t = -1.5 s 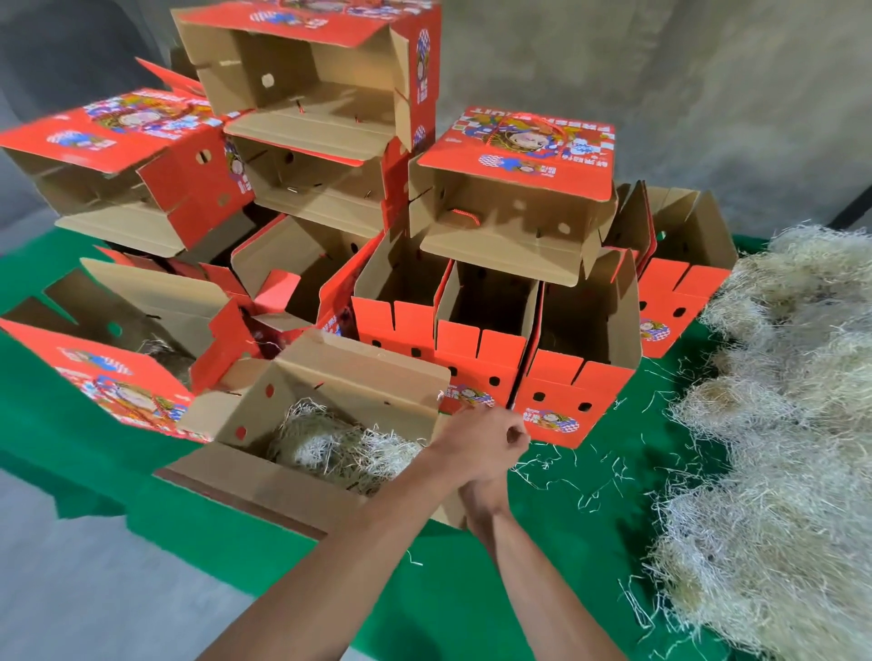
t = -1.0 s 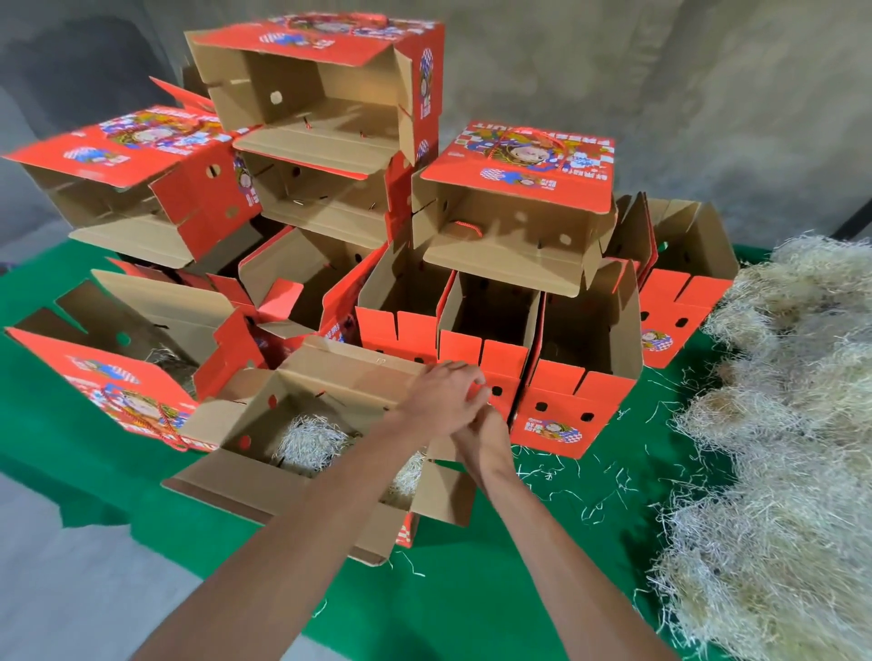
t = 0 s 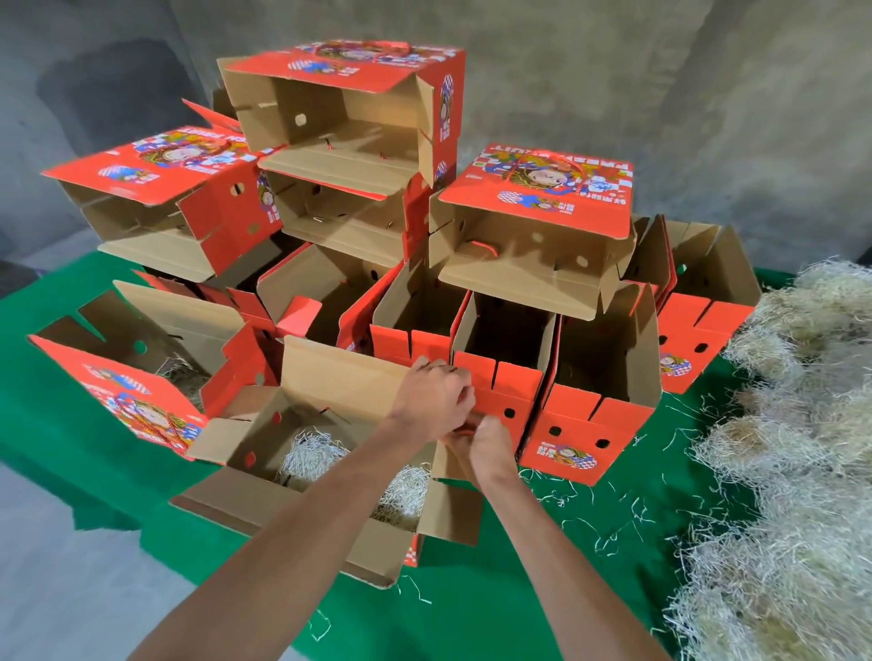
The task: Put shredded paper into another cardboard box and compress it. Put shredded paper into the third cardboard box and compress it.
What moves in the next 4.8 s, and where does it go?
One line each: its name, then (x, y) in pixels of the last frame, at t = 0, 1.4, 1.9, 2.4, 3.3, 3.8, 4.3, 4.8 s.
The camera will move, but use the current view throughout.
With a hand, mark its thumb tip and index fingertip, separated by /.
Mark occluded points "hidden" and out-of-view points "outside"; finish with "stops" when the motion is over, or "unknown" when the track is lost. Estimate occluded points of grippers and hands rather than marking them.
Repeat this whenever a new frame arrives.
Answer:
red cardboard box with spread flaps: (334, 463) (296, 419) stops
red printed cardboard box: (597, 388) (597, 388) (596, 396) (592, 441) (581, 480) (579, 490) (557, 524) (534, 516)
left hand: (468, 385)/(459, 393) (575, 337)/(586, 342) (648, 381)/(657, 381) (686, 431)/(663, 415) (650, 485)/(651, 464) (642, 394)/(653, 379) (633, 444)/(629, 450) (767, 443)/(769, 440)
right hand: (442, 432)/(443, 429) (540, 362)/(541, 350) (607, 413)/(602, 409) (603, 426)/(608, 425) (706, 414)/(696, 401) (707, 421)/(726, 463) (715, 440)/(706, 491) (731, 457)/(734, 475)

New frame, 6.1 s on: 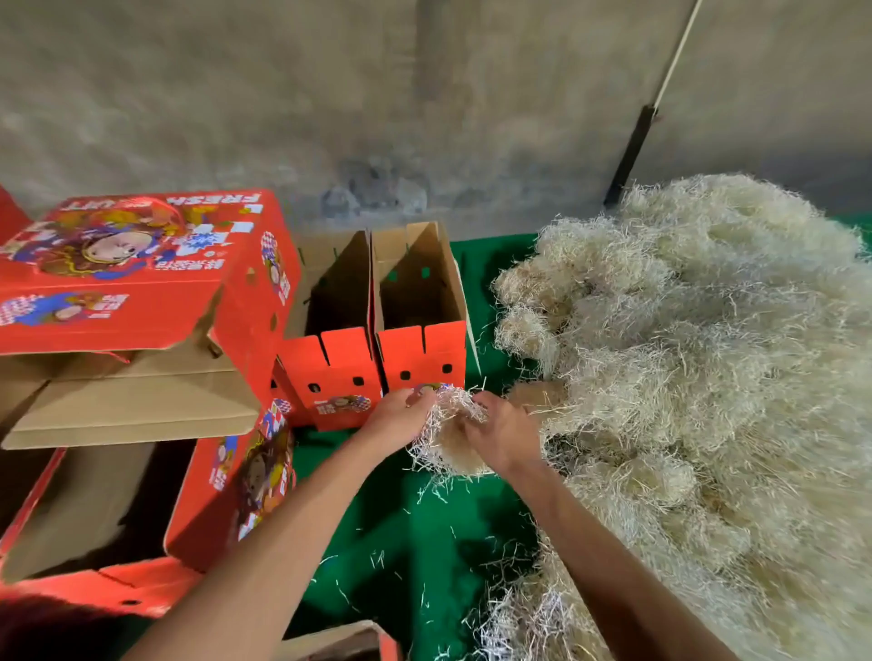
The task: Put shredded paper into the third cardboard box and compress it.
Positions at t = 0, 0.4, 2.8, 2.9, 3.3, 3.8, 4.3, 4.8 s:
handful of shredded paper: (452, 432) (336, 416) hidden hidden hidden (413, 461) (397, 535) (437, 486)
left hand: (440, 389)/(433, 402) (276, 341)/(345, 352) unknown
right hand: (464, 414)/(473, 399) (344, 351)/(362, 334) unknown

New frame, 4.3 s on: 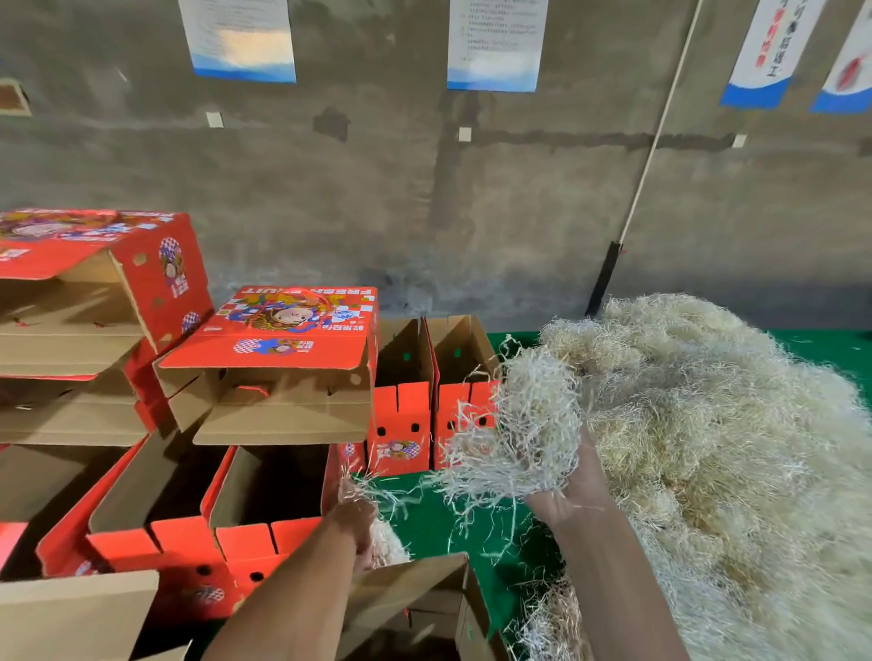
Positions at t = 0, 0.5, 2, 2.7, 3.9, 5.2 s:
handful of shredded paper: (520, 429) (520, 438) (311, 526) (320, 525) (317, 593) (366, 619)
left hand: (375, 515)/(352, 502) (468, 449)/(473, 446) (237, 455)/(238, 478) (182, 460)/(215, 480) (223, 490)/(242, 527) (288, 513)/(295, 529)
right hand: (549, 400)/(506, 399) (548, 406)/(521, 407) (395, 433)/(427, 451) (453, 432)/(438, 488) (396, 475)/(394, 531) (455, 479)/(446, 524)

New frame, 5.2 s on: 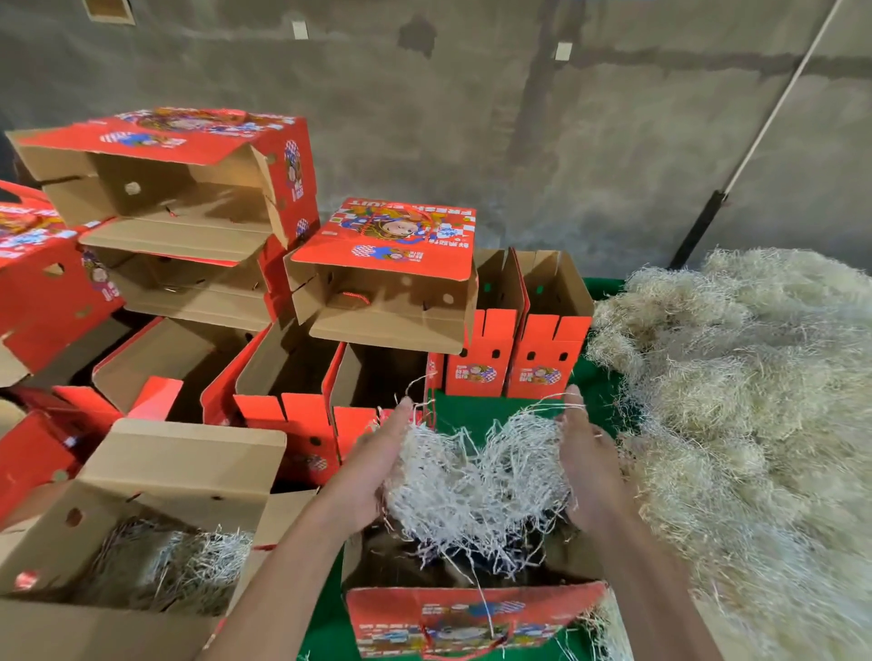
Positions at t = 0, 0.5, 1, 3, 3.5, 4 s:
handful of shredded paper: (477, 491) (462, 534) (457, 558) (459, 588) (453, 590) (447, 593)
left hand: (413, 395)/(405, 416) (420, 504)/(414, 488) (408, 508)/(409, 500) unknown
right hand: (570, 388)/(549, 430) (518, 483)/(520, 486) (511, 507)/(513, 495) (496, 560)/(489, 546) unknown

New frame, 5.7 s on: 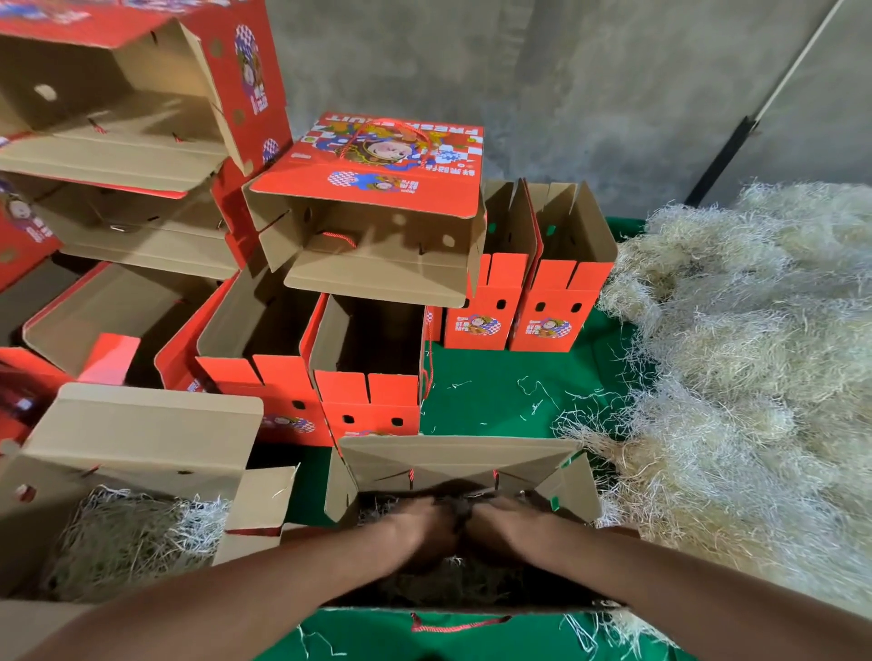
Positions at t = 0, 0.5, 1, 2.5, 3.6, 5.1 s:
red printed cardboard box: (461, 529) (461, 529) (461, 529) (440, 525) (234, 533) (221, 516)
red printed cardboard box: (371, 371) (371, 371) (371, 371) (371, 371) (371, 371) (525, 495)
handful of shredded paper: hidden hidden (441, 546) (223, 579) stops

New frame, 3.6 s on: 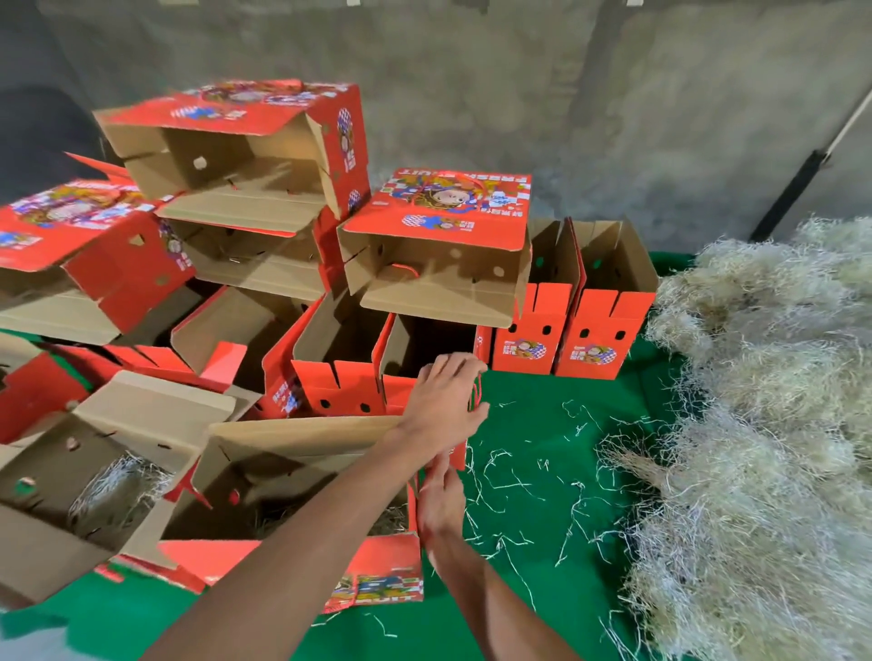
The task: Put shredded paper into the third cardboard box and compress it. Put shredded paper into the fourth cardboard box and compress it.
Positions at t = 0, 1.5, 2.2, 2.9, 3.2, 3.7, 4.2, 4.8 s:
red printed cardboard box: (307, 515) (293, 504) stops
red printed cardboard box: (429, 365) (562, 490) (543, 519) (526, 501) stops
large clump of shredded paper: hidden hidden hidden (762, 547) (773, 532) (821, 448) (736, 341) (814, 398)
left hand: (487, 402)/(485, 369) (521, 426)/(520, 345) (587, 427)/(622, 439) (773, 558)/(766, 531) (774, 513)/(754, 518) (725, 397)/(711, 410) (683, 300)/(702, 331) (764, 340)/(796, 368)
right hand: (447, 447)/(422, 462) (609, 408)/(601, 392) (681, 441)/(664, 460) (756, 583)/(789, 531) (779, 515)/(797, 515) (831, 345)/outside (772, 198)/(733, 235) (805, 317)/(833, 306)

